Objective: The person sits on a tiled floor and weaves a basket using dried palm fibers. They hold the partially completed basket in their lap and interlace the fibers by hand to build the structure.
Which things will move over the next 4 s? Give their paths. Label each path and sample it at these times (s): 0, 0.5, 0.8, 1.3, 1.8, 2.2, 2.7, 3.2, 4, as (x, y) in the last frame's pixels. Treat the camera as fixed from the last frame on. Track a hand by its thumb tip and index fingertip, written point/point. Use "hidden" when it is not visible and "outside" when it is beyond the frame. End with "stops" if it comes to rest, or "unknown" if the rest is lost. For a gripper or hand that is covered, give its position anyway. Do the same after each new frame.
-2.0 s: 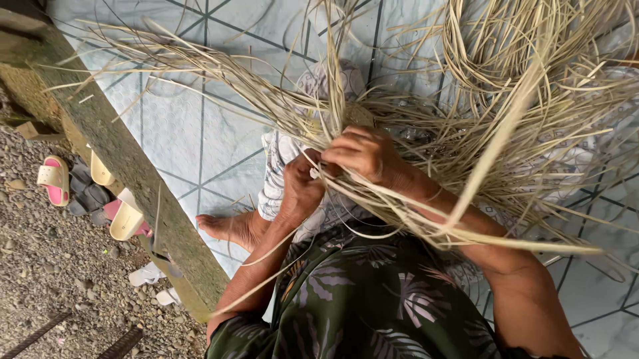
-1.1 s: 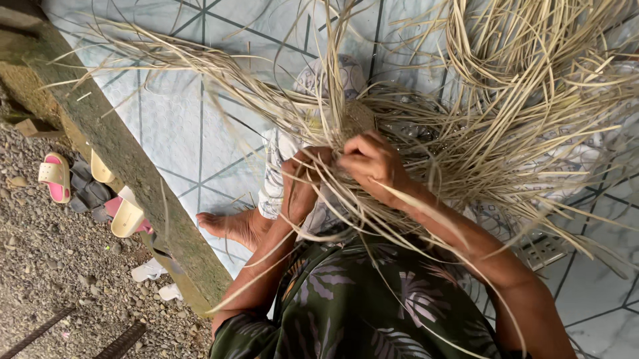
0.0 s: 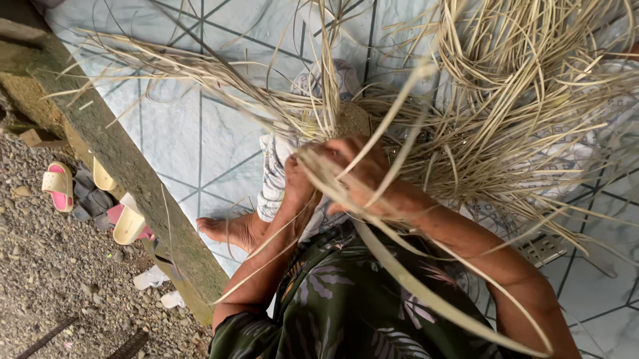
partly woven palm fiber basket with long loose strands: (348, 127) (352, 128) (348, 130) (354, 127) (362, 135) (356, 127) (348, 136) (365, 120) (372, 84)
left hand: (329, 151)/(328, 150) (326, 140)/(324, 141) (321, 143)/(317, 144) (332, 139)/(327, 143) (342, 149)/(336, 146) (345, 151)/(333, 147) (185, 124)/(205, 143) (345, 153)/(340, 147) (345, 128)/(332, 120)
right hand: (326, 211)/(318, 157) (296, 199)/(299, 181) (300, 186)/(313, 182) (324, 193)/(326, 185) (616, 10)/outside (357, 188)/(365, 170) (353, 177)/(374, 188) (351, 175)/(363, 186) (341, 125)/(335, 118)

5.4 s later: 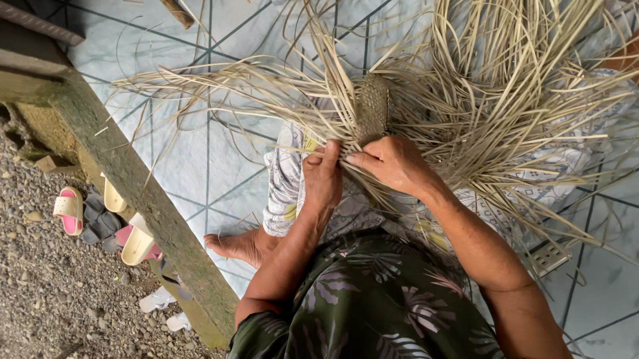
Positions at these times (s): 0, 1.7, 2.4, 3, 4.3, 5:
partly woven palm fiber basket with long loose strands: (370, 110) (362, 107) (364, 98) (366, 103) (359, 102) (359, 107)
left hand: (336, 144)/(337, 162) (332, 147)/(330, 149) (340, 147)/(340, 147) (338, 146)/(341, 146) (335, 146)/(337, 150) (338, 145)/(341, 154)
right hand: (350, 153)/(383, 171) (459, 96)/(456, 79) (335, 141)/(351, 144) (345, 152)/(346, 154) (334, 146)/(331, 145) (348, 157)/(345, 159)

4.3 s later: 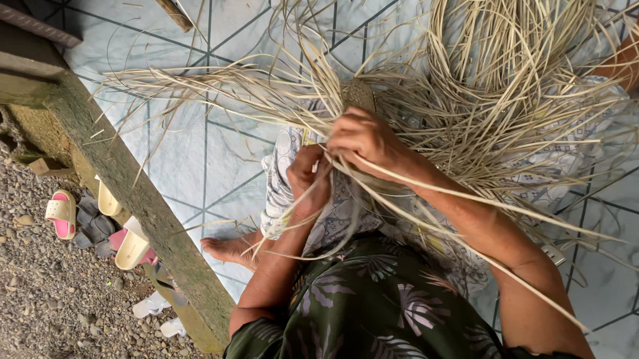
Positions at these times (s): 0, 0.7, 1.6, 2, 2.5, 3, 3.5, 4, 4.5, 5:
partly woven palm fiber basket with long loose strands: (357, 104) (357, 108) (355, 111) (353, 107) (350, 116) (354, 114) (353, 115) (358, 109) (358, 125) (361, 126)
left hand: (333, 147)/(335, 151) (337, 146)/(339, 155) (343, 154)/(337, 158) (330, 150)/(331, 152) (340, 155)/(335, 157) (331, 162)/(330, 164) (326, 151)/(330, 152) (332, 145)/(333, 144) (338, 132)/(328, 152) (347, 148)/(340, 162)
right hand: (333, 147)/(329, 146) (347, 157)/(343, 159) (344, 147)/(338, 149) (336, 150)/(330, 150) (348, 154)/(338, 153) (317, 144)/(320, 142) (334, 197)/(331, 145) (335, 149)/(349, 145) (601, 67)/(607, 62) (386, 197)/(400, 166)

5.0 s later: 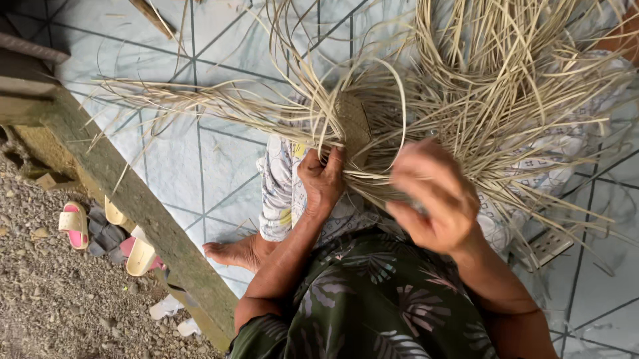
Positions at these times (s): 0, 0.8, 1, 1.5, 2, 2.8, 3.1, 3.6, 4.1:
partly woven palm fiber basket with long loose strands: (350, 128) (340, 136) (342, 133) (356, 108) (357, 115) (356, 107) (354, 109) (356, 108) (346, 112)
left hand: (337, 151)/(332, 165) (236, 161)/(260, 171) (331, 163)/(323, 167) (340, 152)/(336, 147) (340, 147)/(331, 157) (313, 172)/(303, 168) (326, 155)/(324, 156) (333, 159)/(333, 166) (328, 157)/(321, 169)
right hand: (372, 203)/(382, 171) (341, 182)/(352, 199) (343, 185)/(353, 196) (338, 156)/(333, 146) (266, 224)/(265, 218) (343, 155)/(353, 163) (340, 158)/(345, 159) (339, 168)/(347, 164) (532, 29)/(517, 40)

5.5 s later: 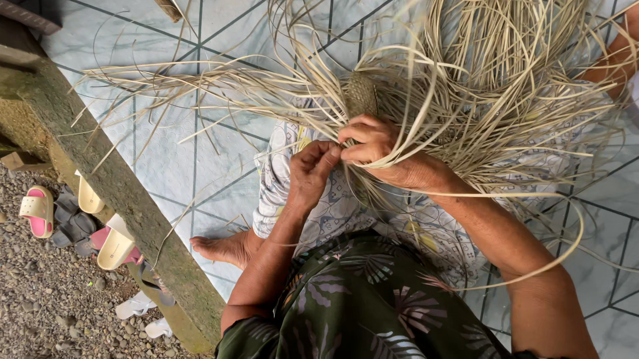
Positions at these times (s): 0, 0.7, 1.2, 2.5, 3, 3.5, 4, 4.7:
partly woven palm fiber basket with long loose strands: (360, 104) (362, 109) (359, 110) (360, 118) (358, 120) stops
left hand: (335, 148)/(338, 157) (339, 154)/(339, 159) (335, 153)/(335, 162) (345, 166)/(336, 168) (342, 160)/(343, 162) (338, 162)/(331, 169) stops
right hand: (346, 160)/(341, 161) (352, 169)/(342, 163) (348, 163)/(345, 161) (347, 162)/(343, 160) (353, 169)/(345, 168) (330, 158)/(340, 158) (348, 160)/(344, 162) (327, 152)/(334, 152)

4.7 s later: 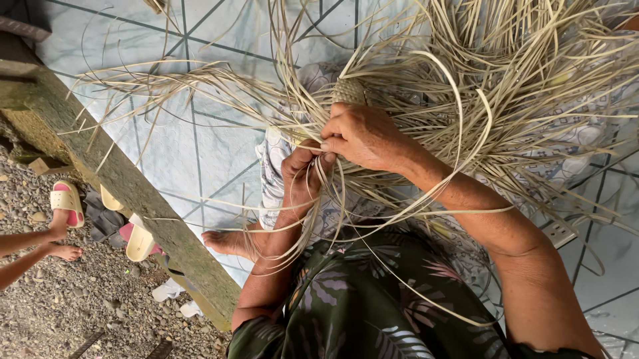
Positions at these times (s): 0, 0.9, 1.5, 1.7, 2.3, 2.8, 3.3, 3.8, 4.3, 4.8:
partly woven palm fiber basket with long loose strands: (349, 102) (348, 102) (347, 104) (350, 103) (353, 111) (350, 128) (374, 98) (363, 89) (366, 92) (359, 88)
left hand: (335, 153)/(328, 160) (337, 152)/(333, 159) (333, 134)/(328, 143) (329, 133)/(323, 140) (347, 136)/(341, 145) (205, 120)/(214, 125) (358, 139)/(350, 142) (349, 133)/(339, 132) (343, 136)/(336, 135) (326, 163)/(329, 170)
right hand: (322, 144)/(331, 143) (324, 143)/(327, 140) (314, 177)/(320, 138) (321, 146)/(331, 145) (499, 107)/(504, 99) (360, 174)/(375, 184) (347, 163)/(350, 167) (349, 143)/(344, 131) (307, 181)/(306, 176) (343, 133)/(361, 149)

